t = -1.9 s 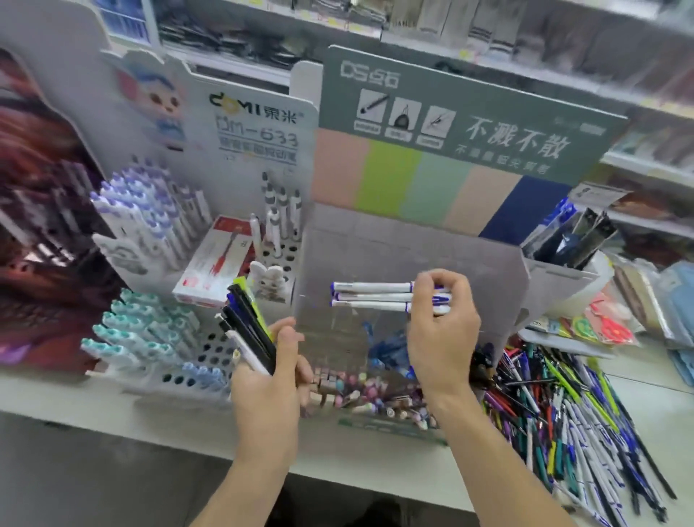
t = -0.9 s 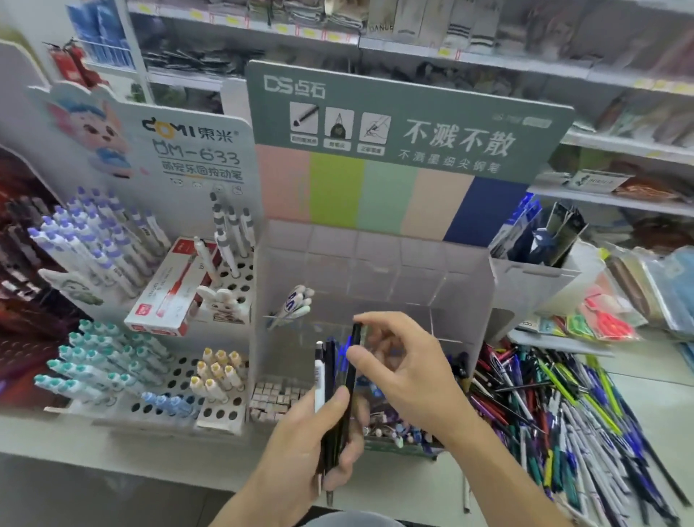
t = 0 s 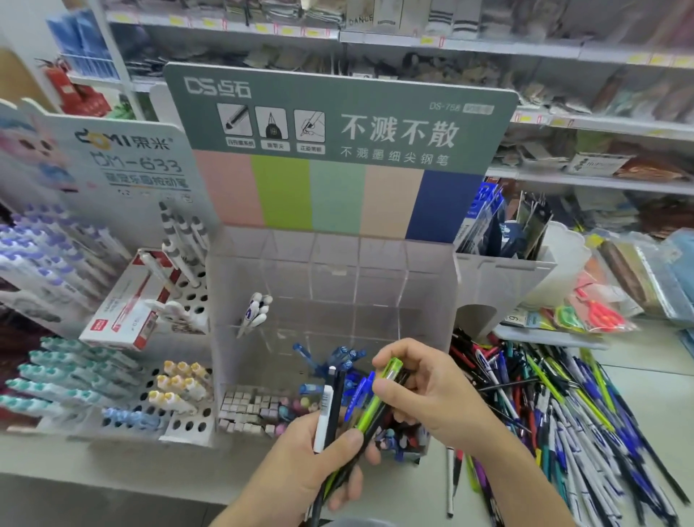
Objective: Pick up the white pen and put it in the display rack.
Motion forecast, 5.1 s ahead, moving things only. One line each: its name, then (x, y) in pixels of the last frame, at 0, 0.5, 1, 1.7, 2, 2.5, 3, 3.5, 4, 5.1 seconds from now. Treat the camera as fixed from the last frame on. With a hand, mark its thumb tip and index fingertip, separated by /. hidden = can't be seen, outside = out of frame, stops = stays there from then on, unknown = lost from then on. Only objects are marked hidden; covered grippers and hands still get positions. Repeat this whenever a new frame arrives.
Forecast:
bunch of black pens: (352, 440) (277, 456) (143, 460) (233, 442) (271, 452) (175, 461) (209, 451) (257, 464) (370, 302) (334, 329)
translucent blue pen: (359, 396) (330, 379) (278, 361) (302, 357) stops
lime green pen: (374, 404) (312, 423) (191, 409) (283, 400) (315, 408) (252, 362) (268, 355) stops
white pen with black grip: (324, 416) (256, 437) (141, 448) (229, 426) (259, 433) (168, 446) (213, 437) (275, 433) (253, 383) (373, 379)
left hand: (367, 430)/(373, 452) (294, 457)/(295, 483) (179, 442)/(203, 447) (264, 437)/(279, 436) (297, 456)/(305, 461) (204, 454)/(228, 433) (244, 446)/(259, 427) (292, 442)/(316, 470) (279, 389)/(291, 404) (346, 403)/(350, 381)
right hand: (372, 382)/(374, 370) (358, 352)/(357, 351) (282, 356)/(284, 349) (291, 381)/(300, 348) (330, 378)/(330, 365) (261, 355)/(257, 348) (257, 388)/(261, 355) (290, 411)/(289, 405) (411, 287)/(410, 284) (403, 361)/(418, 352)

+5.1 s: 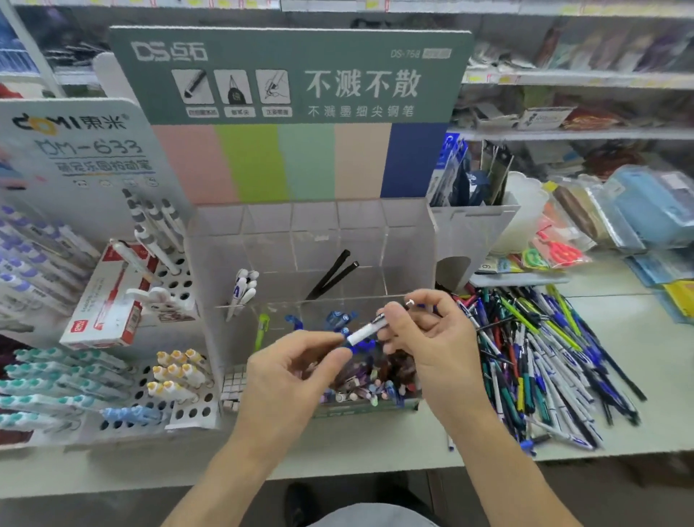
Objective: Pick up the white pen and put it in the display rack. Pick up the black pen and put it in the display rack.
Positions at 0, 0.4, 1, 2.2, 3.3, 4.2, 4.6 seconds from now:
white pen with black grip: (369, 328) (356, 173) (233, 220) hidden hidden hidden hidden
bunch of assorted colored pens: hidden hidden hidden (533, 392) (526, 378) (536, 362) (537, 359)
left hand: (346, 354)/(347, 334) (300, 237)/(270, 212) (253, 256)/(246, 247) (530, 379)/(499, 362) (519, 372)/(492, 355) (552, 338)/(510, 342) (536, 345)/(517, 337)
right hand: (394, 307)/(406, 299) (381, 157)/(402, 158) (304, 217)/(302, 204) (562, 408)/(562, 401) (525, 365)/(533, 359) (545, 322)/(522, 344) (534, 345)/(518, 346)

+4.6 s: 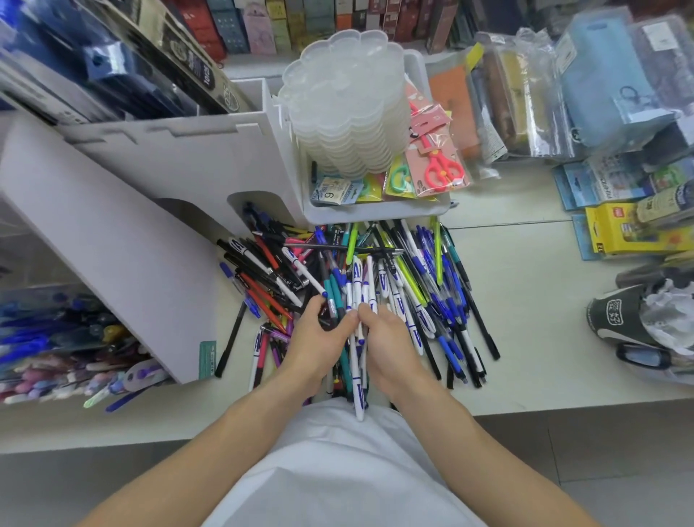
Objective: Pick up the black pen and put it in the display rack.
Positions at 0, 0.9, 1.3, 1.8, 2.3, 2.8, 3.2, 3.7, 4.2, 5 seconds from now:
bunch of assorted colored pens: (347, 331) (337, 339) (326, 341) (307, 343) (328, 339) (328, 348) (325, 374) (320, 371) (301, 367) (292, 321)
left hand: (356, 310)/(339, 298) (350, 306)/(296, 302) (354, 311)/(320, 302) (329, 317)/(314, 305) (353, 355)/(352, 338) (353, 358)/(351, 353) (311, 350)/(329, 355) (354, 366)/(334, 349) (318, 391)/(317, 383) (334, 326)/(331, 327)
right hand: (361, 308)/(347, 306) (350, 314)/(346, 352) (341, 322)/(340, 316) (319, 334)/(315, 332) (322, 308)/(330, 285) (331, 308)/(320, 317) (324, 338)/(325, 336) (321, 329)/(330, 331) (301, 324)/(294, 332) (285, 279)/(299, 209)

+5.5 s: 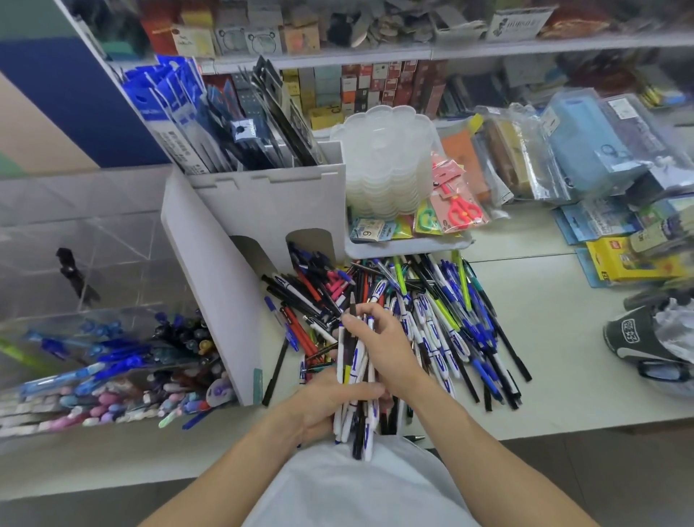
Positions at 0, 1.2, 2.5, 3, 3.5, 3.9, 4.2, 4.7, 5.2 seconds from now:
bunch of assorted colored pens: (356, 380) (350, 389) (333, 375) (319, 373) (318, 378) (316, 372) (313, 379) (323, 376) (324, 389)
large bunch of white pens with blue trim: hidden hidden (357, 380) (385, 338) (332, 385) (333, 383) (347, 386) (340, 397) (335, 393)
left hand: (388, 400)/(391, 386) (377, 398)/(383, 394) (356, 381)/(360, 379) (346, 369)/(347, 373) (326, 341)/(354, 350) (341, 354)/(347, 360) (316, 342)/(344, 359) (325, 348)/(351, 350) (337, 354)/(354, 357)
right hand: (339, 316)/(342, 316) (368, 357)/(370, 331) (362, 337)/(358, 322) (406, 302)/(406, 297) (331, 336)/(326, 315) (346, 341)/(350, 333) (359, 352)/(361, 348) (346, 348)/(348, 350) (338, 342)/(348, 332)

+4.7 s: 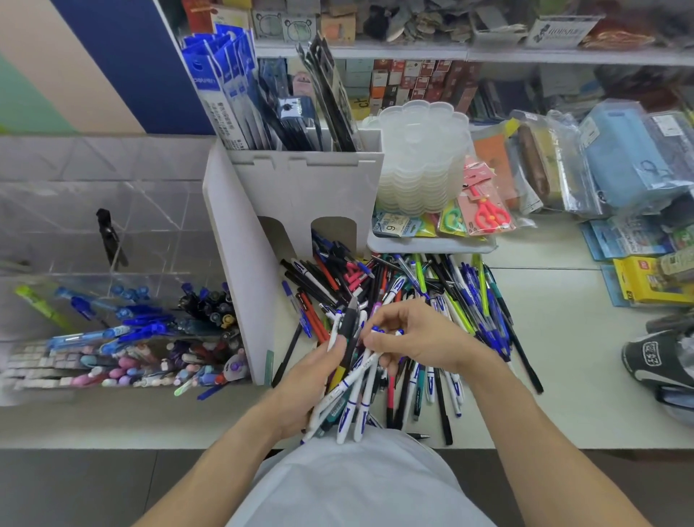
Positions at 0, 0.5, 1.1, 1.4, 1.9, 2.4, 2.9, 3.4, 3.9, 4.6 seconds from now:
bunch of assorted colored pens: (338, 364) (338, 377) (341, 360) (344, 355) (340, 356) (347, 354) (358, 358) (355, 393) (325, 406) (281, 418)
large bunch of white pens with blue trim: (354, 386) (349, 382) (350, 381) (355, 380) (415, 331) (377, 309) (375, 353) (388, 392) (364, 404) (315, 418)
left hand: (343, 336)/(368, 341) (354, 343)/(369, 349) (360, 349)/(370, 342) (365, 352)/(371, 339) (363, 332)/(365, 343) (378, 311)/(374, 329) (403, 339)/(396, 342) (401, 376)/(395, 391) (365, 387)/(356, 411) (316, 395)/(316, 417)
right hand: (365, 338)/(366, 340) (356, 332)/(366, 324) (362, 332)/(369, 327) (375, 337)/(372, 333) (447, 308)/(446, 304) (408, 329)/(407, 325) (391, 347)/(395, 323) (384, 348)/(394, 339) (357, 351)/(362, 347) (324, 359)/(318, 375)

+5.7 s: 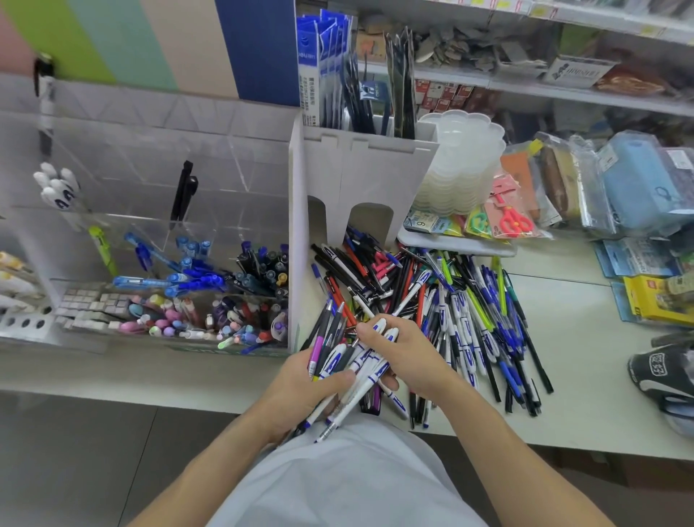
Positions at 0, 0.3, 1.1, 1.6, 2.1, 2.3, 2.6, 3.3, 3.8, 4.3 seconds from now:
bunch of assorted colored pens: (320, 369) (320, 357) (335, 340) (323, 329) (113, 286) (28, 287) outside outside outside outside
large bunch of white pens with blue trim: (360, 377) (360, 374) (370, 363) (424, 297) (290, 172) (149, 141) (63, 147) outside outside outside
left hand: (352, 375)/(352, 371) (336, 345)/(344, 358) (347, 324)/(356, 338) (342, 311)/(334, 334) (148, 247)/(164, 290) (65, 248)/(83, 291) (4, 254)/(28, 289) outside outside outside
right hand: (358, 324)/(365, 345) (357, 327)/(358, 337) (366, 319)/(370, 334) (449, 244)/(446, 258) (321, 95)/(324, 120) (149, 72)/(160, 84) (37, 109)/(61, 111) outside outside/(26, 131) outside

